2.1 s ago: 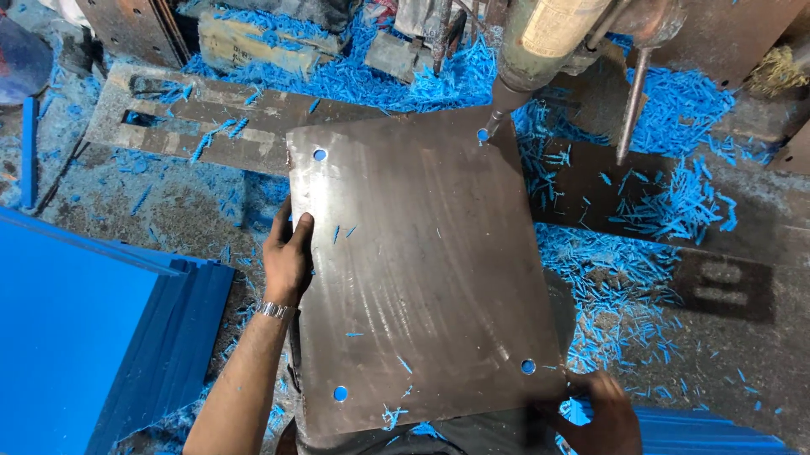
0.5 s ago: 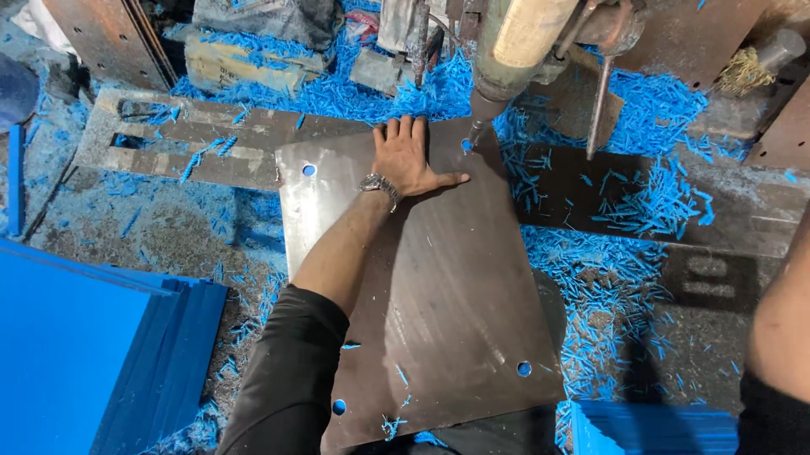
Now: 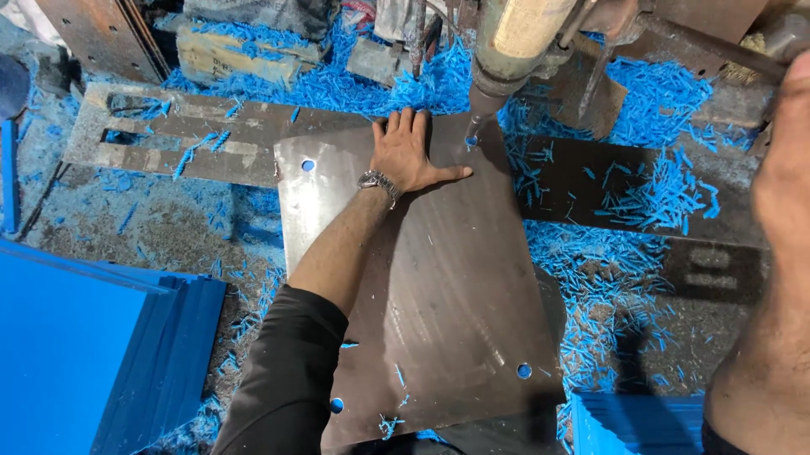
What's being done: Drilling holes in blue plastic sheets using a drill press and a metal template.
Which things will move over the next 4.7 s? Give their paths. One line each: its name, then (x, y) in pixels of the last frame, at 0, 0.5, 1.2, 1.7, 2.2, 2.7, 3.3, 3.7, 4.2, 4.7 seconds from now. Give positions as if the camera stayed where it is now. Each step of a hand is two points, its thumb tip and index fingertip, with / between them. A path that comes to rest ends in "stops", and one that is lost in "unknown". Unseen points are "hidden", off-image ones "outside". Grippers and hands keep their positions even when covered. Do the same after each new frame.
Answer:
drill press feed lever with black knob: (709, 45) (715, 98) (686, 111) (649, 130) (647, 131) (649, 133) (641, 130) (635, 130) (636, 130) (621, 142)
right hand: (793, 99)/(794, 56) (756, 130)/(759, 119) (705, 165)/(734, 153) (652, 200)/(674, 181) (644, 203)/(666, 187) (643, 204)/(662, 190) (633, 203)/(651, 189) (625, 206)/(642, 188) (627, 205)/(643, 192) (614, 219)/(634, 204)

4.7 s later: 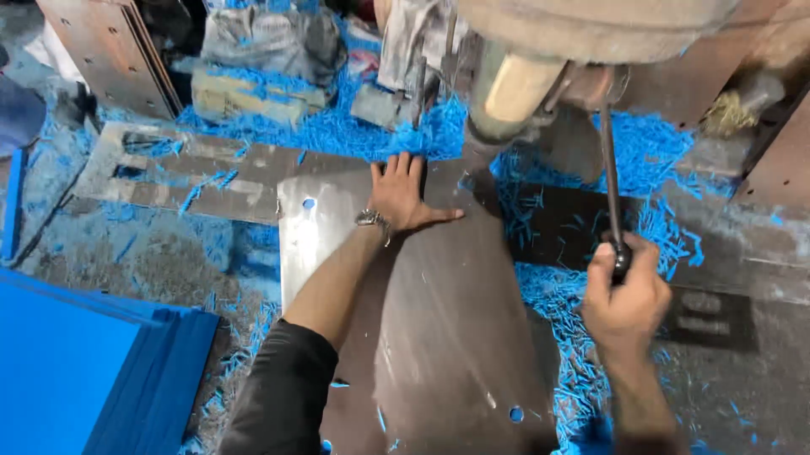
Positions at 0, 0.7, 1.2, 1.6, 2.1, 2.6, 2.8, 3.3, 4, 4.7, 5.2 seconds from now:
drill press feed lever with black knob: (611, 179) (611, 177) (610, 175) (606, 173) (605, 173) (601, 168) (599, 168) (597, 162) (592, 151) (588, 144) (587, 137)
right hand: (606, 254)/(624, 239) (597, 240)/(606, 235) (597, 239)/(606, 238) (585, 236)/(597, 234) (584, 232)/(600, 231) (570, 228)/(589, 227) (570, 222)/(585, 222) (568, 218)/(584, 222) (560, 198)/(580, 196) (554, 179)/(575, 177) (552, 174)/(578, 170)

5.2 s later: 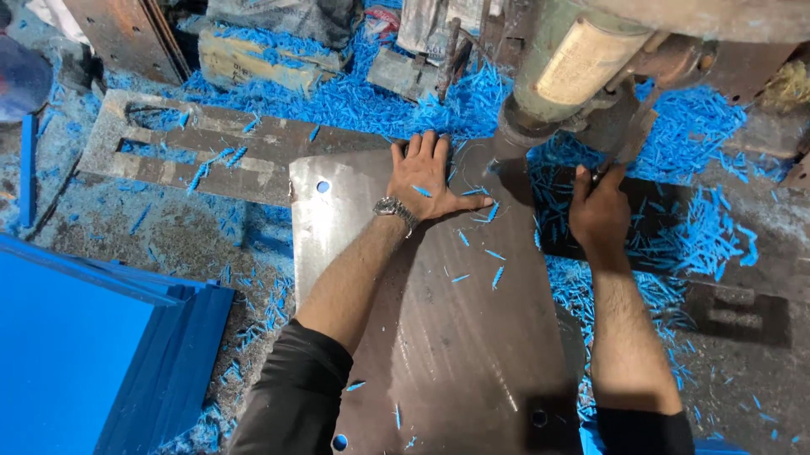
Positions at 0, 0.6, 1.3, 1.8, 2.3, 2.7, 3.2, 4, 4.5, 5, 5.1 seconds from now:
drill press feed lever with black knob: (626, 130) (626, 126) (622, 111) (628, 101) (630, 96) (630, 94) (632, 95) (639, 132) (645, 166) (656, 131) (655, 133)
right hand: (583, 170)/(612, 166) (582, 155)/(611, 154) (588, 131)/(622, 121) (592, 126)/(627, 109) (607, 100)/(616, 77) (628, 89)/(614, 70) (642, 78)/(620, 62) (578, 91)/(602, 71) (601, 242)/(609, 228) outside outside

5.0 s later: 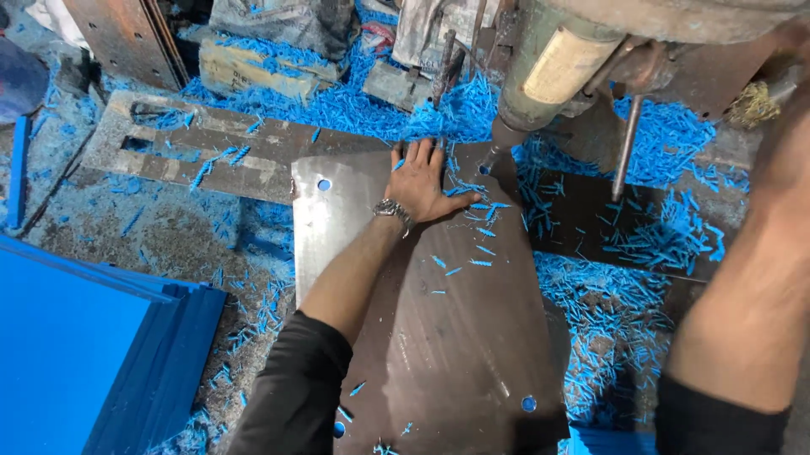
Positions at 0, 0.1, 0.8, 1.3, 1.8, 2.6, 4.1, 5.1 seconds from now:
metal template plate stacked on blue plastic sheets: (424, 300) (420, 299) (414, 289) (320, 282) (321, 312) (379, 307) (316, 312) (335, 304)
left hand: (478, 198)/(441, 137) (476, 195)/(436, 138) (536, 427)/(551, 417) outside (273, 431)/(262, 411) (242, 327)/(239, 317) (169, 370)/(170, 364) (188, 336)/(189, 319)
right hand: outside/(758, 55) (801, 139)/(766, 130) (523, 303)/(529, 294) (457, 258)/(470, 226) (456, 298)/(481, 279) (503, 396)/(520, 349) (437, 211)/(439, 177) (481, 390)/(483, 341)

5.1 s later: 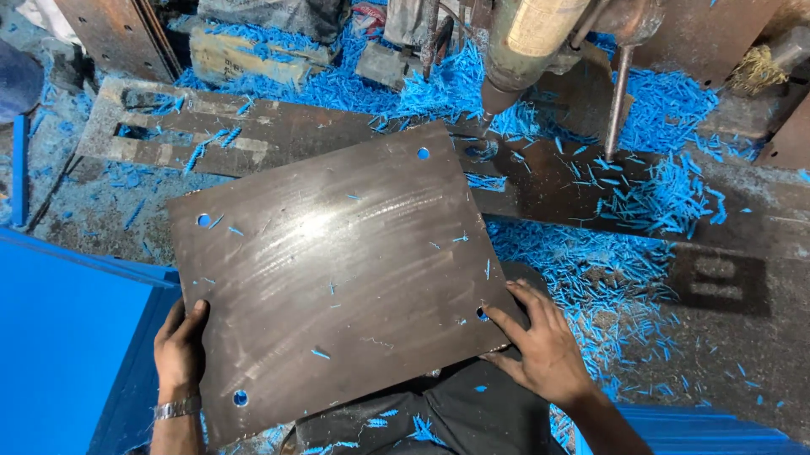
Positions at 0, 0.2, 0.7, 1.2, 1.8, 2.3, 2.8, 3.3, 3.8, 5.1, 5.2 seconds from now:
metal template plate stacked on blue plastic sheets: (339, 276) (342, 275) (362, 302) (398, 267) (399, 266) (406, 255) stops
drill press feed lever with black knob: (621, 83) (621, 83) (621, 83) (621, 83) (621, 83) (641, 96) (661, 109) (684, 124) (684, 123) (658, 128) (651, 130)
left hand: (196, 309)/(197, 295) (199, 308)/(198, 294) (215, 320)/(214, 303) (262, 290)/(259, 276) (266, 286)/(251, 272) (451, 177)/(423, 129) (474, 177)/(436, 127) stops
right hand: (486, 356)/(486, 307) (479, 357)/(485, 311) (498, 408)/(502, 362) (541, 349)/(542, 303) (538, 351)/(542, 299) unknown

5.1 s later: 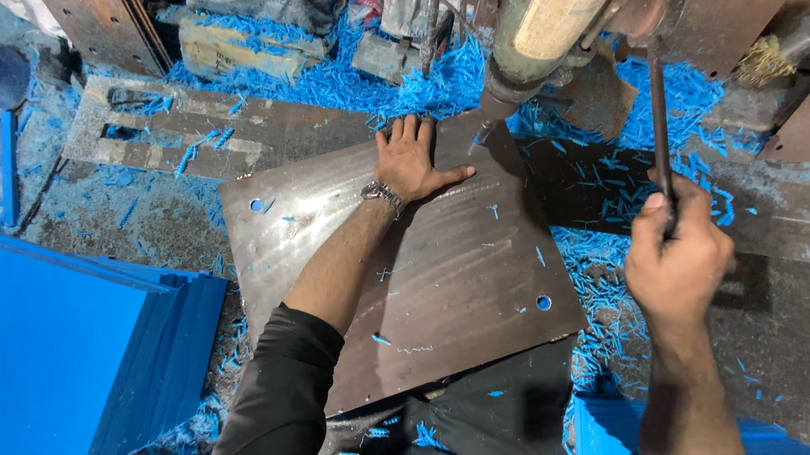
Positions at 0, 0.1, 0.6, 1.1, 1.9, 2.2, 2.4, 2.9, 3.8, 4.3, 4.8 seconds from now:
drill press feed lever with black knob: (661, 130) (654, 131) (649, 129) (644, 123) (632, 124) (630, 127) (631, 128) (622, 122) (613, 120) (612, 117) (609, 110)
right hand: (654, 201)/(660, 174) (647, 202)/(656, 175) (638, 202)/(645, 178) (629, 201)/(632, 182) (609, 198)/(615, 194) (605, 196)/(613, 190) (606, 192)/(614, 190) (593, 188)/(600, 187) (577, 179)/(590, 179) (573, 172)/(595, 169) (571, 160)/(588, 158)

